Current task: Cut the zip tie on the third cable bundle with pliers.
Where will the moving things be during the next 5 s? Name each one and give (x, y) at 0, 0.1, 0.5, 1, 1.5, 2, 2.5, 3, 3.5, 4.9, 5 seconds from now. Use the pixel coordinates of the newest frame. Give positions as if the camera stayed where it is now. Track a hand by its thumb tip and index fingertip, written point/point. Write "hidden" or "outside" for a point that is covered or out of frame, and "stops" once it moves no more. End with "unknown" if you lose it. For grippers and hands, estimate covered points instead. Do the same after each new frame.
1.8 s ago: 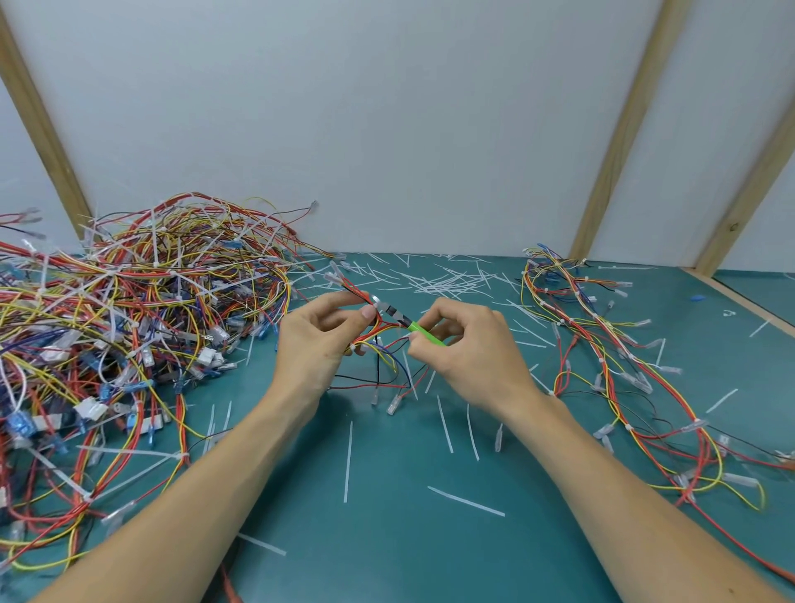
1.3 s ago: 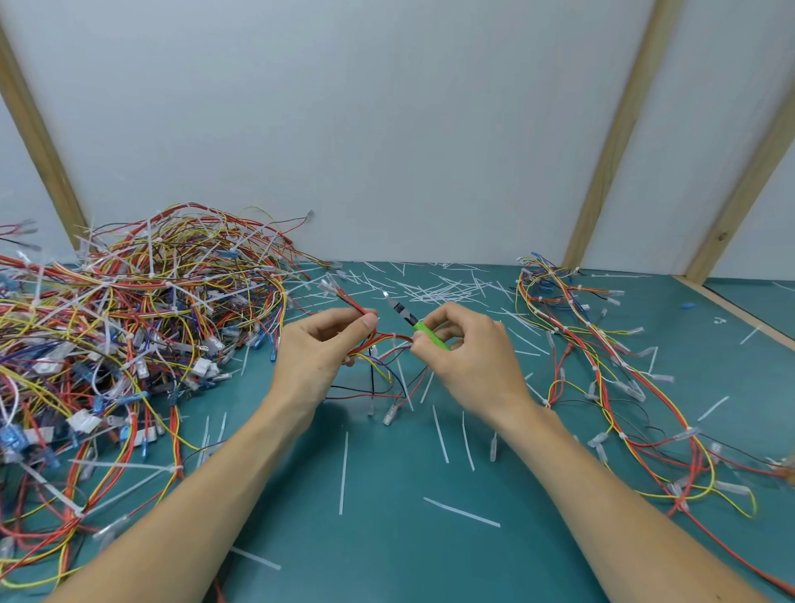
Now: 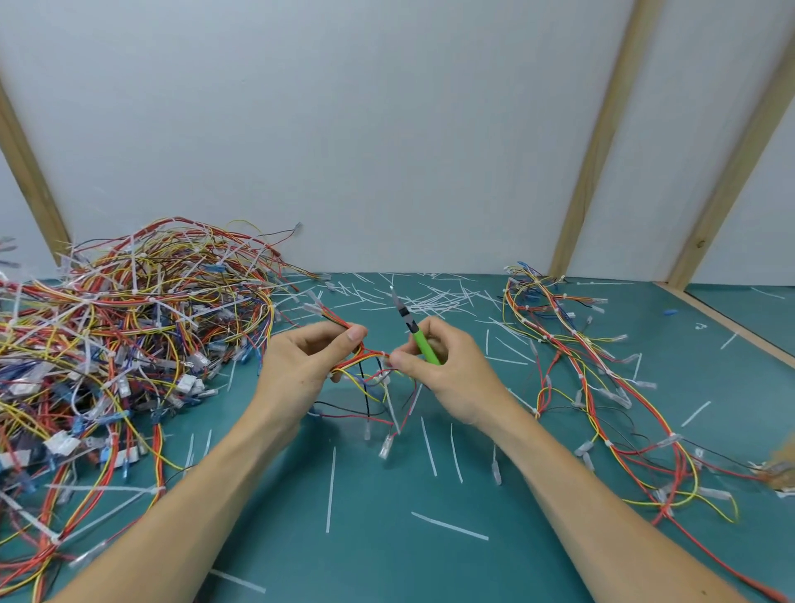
green-handled cutting pliers: (419, 336) (414, 336) (414, 342) (413, 342) (423, 331) (422, 336) (416, 334) (401, 333) (398, 339) (404, 355) (403, 356)
red and yellow cable bundle: (368, 361) (369, 362) (373, 362) (377, 372) (385, 348) (383, 344) (381, 351) (358, 359) (365, 352) (353, 348) (353, 349)
left hand: (360, 328)/(364, 342) (364, 331)/(365, 343) (366, 334)/(360, 342) (376, 360)/(388, 351) (403, 357)/(400, 364) (384, 350)/(396, 350) (381, 347)/(390, 352) (353, 341)/(356, 348) (360, 354)/(364, 355) (347, 338)/(349, 345) (346, 338)/(349, 346)
right hand: (389, 361)/(411, 354) (385, 361)/(410, 355) (388, 369)/(397, 361) (378, 369)/(399, 361) (392, 341)/(404, 355) (391, 338)/(393, 359) (386, 337)/(398, 347) (388, 335)/(389, 339) (380, 342)/(367, 350) (390, 366)/(402, 349) (389, 366)/(400, 351)

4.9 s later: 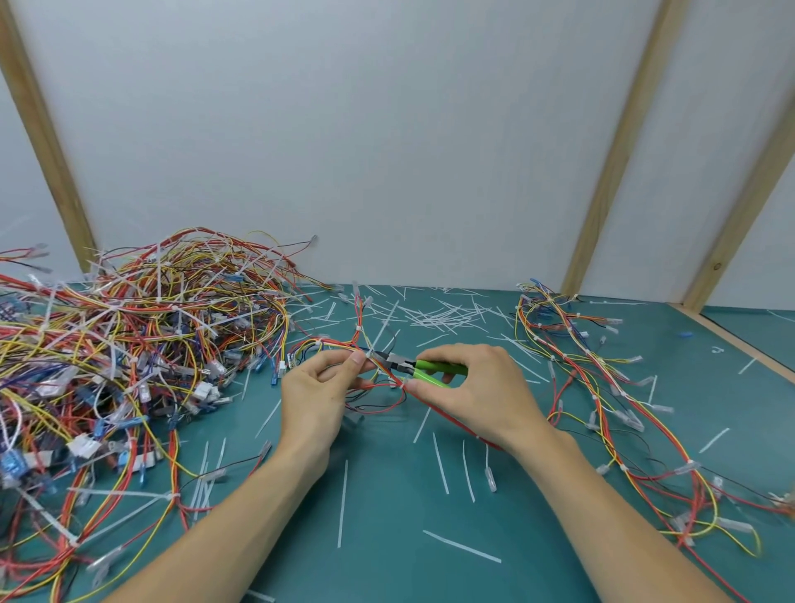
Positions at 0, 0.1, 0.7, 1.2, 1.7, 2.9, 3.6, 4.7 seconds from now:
left hand: (362, 350)/(363, 358) (361, 351)/(364, 358) (365, 355)/(369, 360) (366, 356)/(369, 362) (365, 355)/(368, 363) (371, 358)/(365, 361) (353, 342)/(355, 348) (389, 367)/(392, 389)
right hand: (405, 380)/(416, 363) (404, 380)/(414, 365) (399, 379)/(410, 367) (403, 378)/(408, 374) (399, 378)/(405, 376) (410, 360)/(412, 376) (409, 382)/(424, 365) (403, 394)/(395, 383)

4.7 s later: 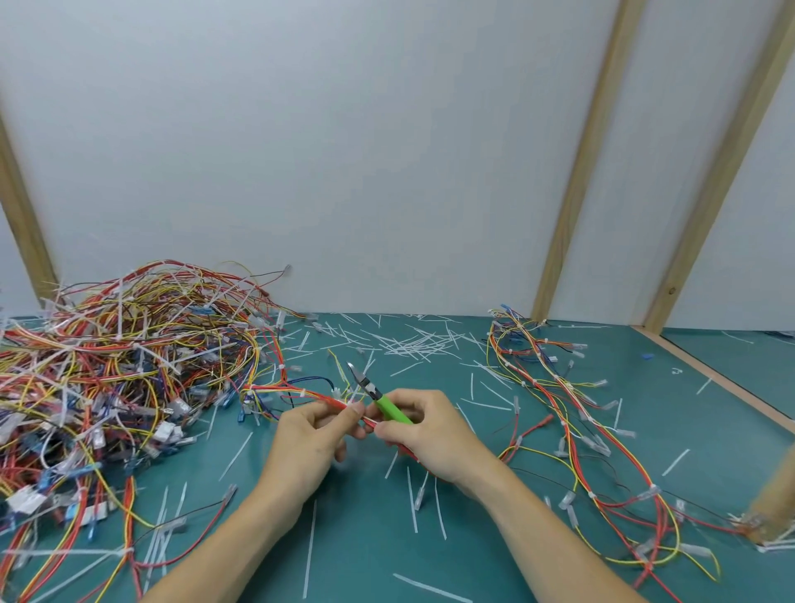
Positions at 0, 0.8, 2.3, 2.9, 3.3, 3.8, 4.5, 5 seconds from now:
green-handled cutting pliers: (385, 404) (396, 385) (392, 390) (396, 399) (394, 403) (395, 405) (444, 350) (401, 392)
red and yellow cable bundle: (345, 407) (348, 403) (341, 391) (337, 390) (336, 392) (339, 392) (336, 388) (305, 381)
left hand: (360, 401)/(363, 423) (371, 392)/(368, 423) (343, 382)/(350, 391) (341, 389)/(343, 391) (340, 392)/(345, 395) (340, 392)/(346, 399) (331, 378)/(337, 392) (278, 366)/(287, 378)
right hand: (374, 428)/(365, 417) (374, 409)/(372, 395) (374, 401)/(388, 396) (386, 414)/(398, 395) (382, 416)/(397, 398) (383, 418)/(394, 407) (430, 346)/(437, 357) (385, 409)/(396, 407)

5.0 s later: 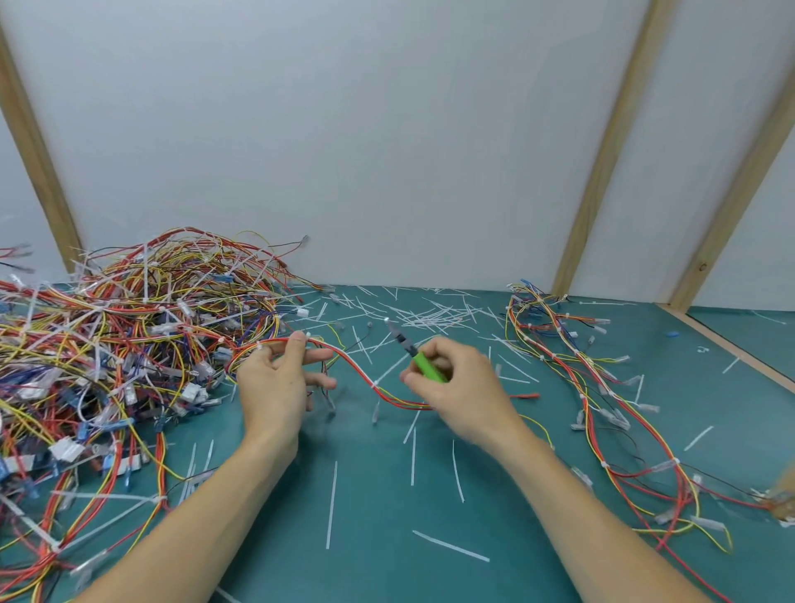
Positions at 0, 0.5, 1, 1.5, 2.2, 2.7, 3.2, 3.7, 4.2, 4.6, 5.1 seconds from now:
green-handled cutting pliers: (420, 361) (412, 368) (405, 375) (417, 360) (413, 375) (413, 373) (412, 370) (411, 379) (410, 385) stops
red and yellow cable bundle: (325, 347) (336, 339) (346, 348) (343, 351) (333, 348) (334, 351) stops
left hand: (298, 332)/(307, 345) (352, 351)/(366, 370) (380, 365)/(380, 381) (365, 359)/(361, 373) (352, 355)/(354, 366) (354, 359)/(349, 365) (355, 357)/(350, 362) (356, 361)/(351, 367) (358, 365)/(352, 374) stops
right hand: (404, 377)/(415, 375) (398, 384)/(407, 378) (393, 388)/(396, 382) (410, 367)/(416, 374) (404, 378)/(409, 375) (406, 379)/(410, 374) (406, 376)/(410, 366) (401, 382)/(410, 382) (400, 387)/(414, 393) stops

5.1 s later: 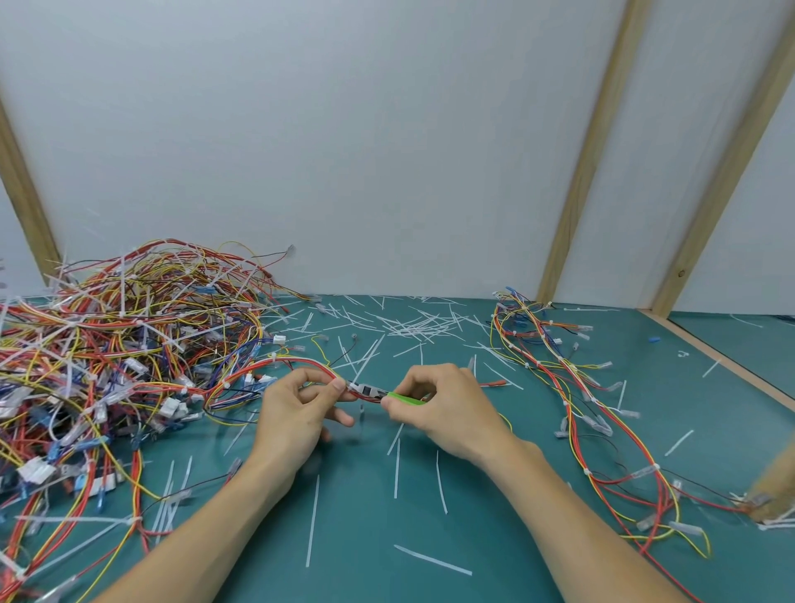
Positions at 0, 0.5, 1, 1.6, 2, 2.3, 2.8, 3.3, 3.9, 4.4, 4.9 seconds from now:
green-handled cutting pliers: (394, 397) (393, 397) (393, 395) (391, 367) (403, 374) (429, 359) (412, 376) (425, 366) (408, 373) (399, 369) (395, 389)
red and yellow cable bundle: (322, 367) (321, 367) (323, 367) (320, 362) (319, 360) (313, 355) (319, 348) (321, 362) (318, 351) (305, 345) (300, 346)
left hand: (342, 378)/(335, 386) (340, 379)/(336, 388) (341, 377)/(335, 385) (343, 370)/(348, 382) (336, 368)/(342, 379) (327, 360)/(333, 372) (333, 363)/(333, 379) (330, 365)/(331, 384) (380, 395)/(381, 398) (336, 373)/(343, 388) (334, 367)/(336, 373)
right hand: (383, 400)/(394, 402) (383, 400)/(395, 405) (382, 395)/(397, 404) (388, 364)/(390, 381) (405, 403)/(399, 383) (426, 379)/(422, 363) (404, 395)/(412, 385) (415, 380)/(427, 373) (380, 390)/(391, 381) (384, 369)/(399, 380) (380, 399)/(396, 389)

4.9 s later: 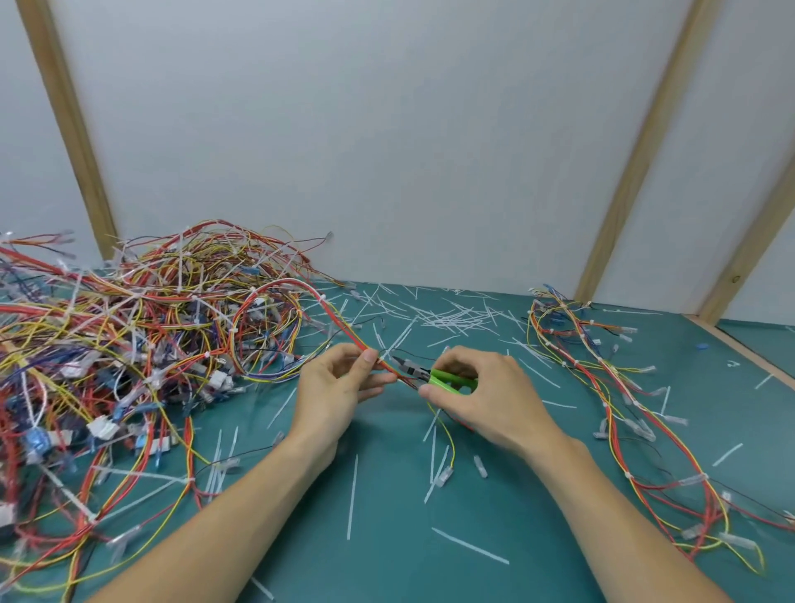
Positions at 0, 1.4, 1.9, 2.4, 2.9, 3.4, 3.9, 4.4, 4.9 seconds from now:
green-handled cutting pliers: (435, 377) (435, 382) (435, 384) (436, 387) (436, 388) (435, 387) (436, 386) (446, 376) (488, 354)
left hand: (374, 351)/(376, 358) (381, 362)/(388, 370) (383, 365)/(388, 375) (384, 366)/(389, 377) (385, 367)/(388, 378) (385, 367)/(389, 378) (384, 367)/(388, 378) (381, 360)/(385, 372) (381, 350)/(387, 356)
right hand: (420, 386)/(435, 377) (420, 388)/(437, 382) (421, 389)/(441, 389) (423, 389)/(441, 394) (423, 389)/(441, 394) (423, 389)/(441, 394) (423, 390)/(443, 395) (430, 379)/(448, 379) (456, 351)/(462, 355)

